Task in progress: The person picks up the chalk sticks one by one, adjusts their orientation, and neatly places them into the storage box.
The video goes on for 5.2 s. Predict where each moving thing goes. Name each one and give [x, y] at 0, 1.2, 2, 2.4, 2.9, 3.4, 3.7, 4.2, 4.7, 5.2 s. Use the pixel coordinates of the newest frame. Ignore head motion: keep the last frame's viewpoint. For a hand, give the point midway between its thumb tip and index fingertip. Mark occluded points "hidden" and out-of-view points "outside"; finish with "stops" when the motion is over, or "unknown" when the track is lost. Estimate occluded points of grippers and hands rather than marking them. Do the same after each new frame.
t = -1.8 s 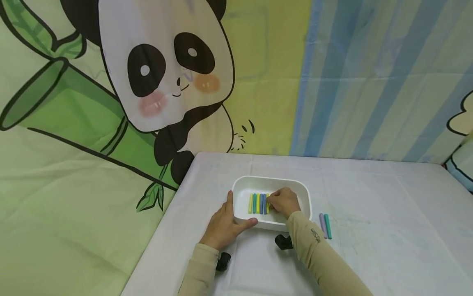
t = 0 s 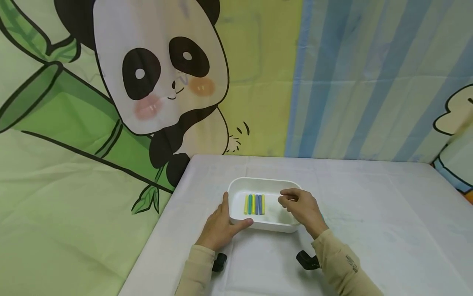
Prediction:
right hand: [279, 197] [316, 210] [323, 219] [323, 220] [322, 221] [322, 221] [323, 222] [322, 220] stops

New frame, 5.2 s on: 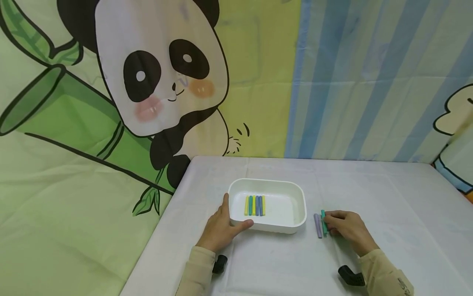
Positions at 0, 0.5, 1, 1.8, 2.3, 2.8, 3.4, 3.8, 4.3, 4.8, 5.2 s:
teal green chalk stick: [324, 223] [321, 214] [308, 202] [292, 194] [282, 193] [276, 196] [271, 203] [268, 205] stops
right hand: [325, 218] [320, 210] [307, 197] [293, 189] [282, 188] [276, 191] [271, 200] [268, 201] [265, 203] [266, 203] [265, 199]

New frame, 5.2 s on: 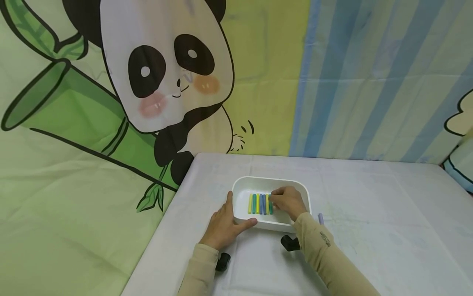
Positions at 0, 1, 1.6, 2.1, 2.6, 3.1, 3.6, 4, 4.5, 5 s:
light purple chalk stick: [321, 220] [321, 220] [321, 220] [321, 220] [321, 220] [323, 226] [322, 225] [324, 225] [325, 221] [323, 208]
right hand: [269, 198] [284, 195] [310, 196] [323, 205] [323, 215] [322, 221] [323, 222] [324, 221] [326, 217] [322, 204]

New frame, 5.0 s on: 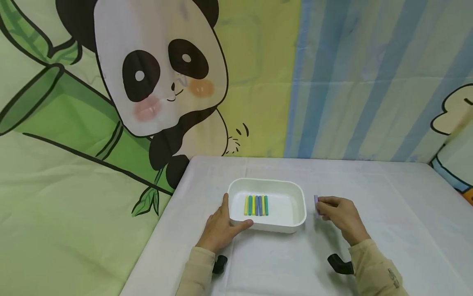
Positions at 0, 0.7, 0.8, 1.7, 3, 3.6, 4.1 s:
light purple chalk stick: [317, 207] [296, 195] [293, 194] [275, 200] [269, 206] stops
right hand: [316, 204] [295, 191] [292, 190] [274, 196] [269, 201] [293, 187] [345, 199]

